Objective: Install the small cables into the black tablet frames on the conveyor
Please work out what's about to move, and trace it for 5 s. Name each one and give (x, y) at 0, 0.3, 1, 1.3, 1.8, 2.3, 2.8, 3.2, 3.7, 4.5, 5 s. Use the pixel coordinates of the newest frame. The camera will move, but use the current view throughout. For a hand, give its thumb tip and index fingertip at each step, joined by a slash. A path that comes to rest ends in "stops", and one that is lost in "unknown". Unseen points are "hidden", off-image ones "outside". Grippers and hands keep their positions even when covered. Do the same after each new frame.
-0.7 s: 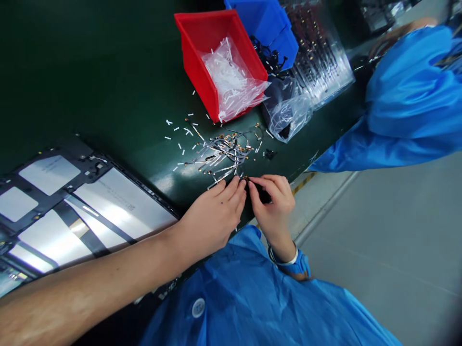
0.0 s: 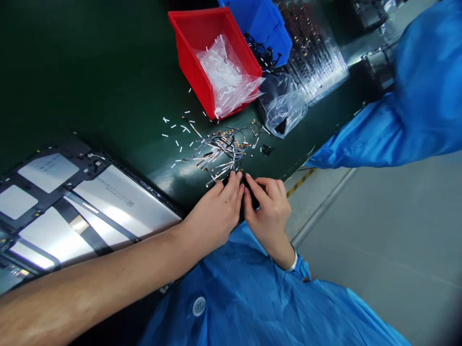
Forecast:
small thin black cable with gold connector: (243, 175) (242, 175) (245, 175) (244, 174) (244, 175) (244, 175) (243, 175) (244, 175) (248, 177) (236, 177) (183, 153)
left hand: (234, 213)/(242, 185) (233, 210)/(244, 184) (234, 211)/(243, 185) (235, 210)/(244, 183) (234, 210)/(243, 184) (235, 212)/(244, 184) (235, 212)/(244, 185) (235, 210)/(243, 183) (240, 178)/(252, 168) (220, 183)/(222, 189) (189, 156)/(204, 163)
right hand: (248, 188)/(242, 174) (244, 194)/(237, 176) (255, 180)/(246, 175) (250, 175)/(245, 176) (251, 176)/(247, 176) (252, 173)/(250, 175) (251, 180)/(243, 180) (254, 179)/(245, 176) (252, 182)/(244, 182) (248, 178)/(245, 188) (188, 155)/(180, 157)

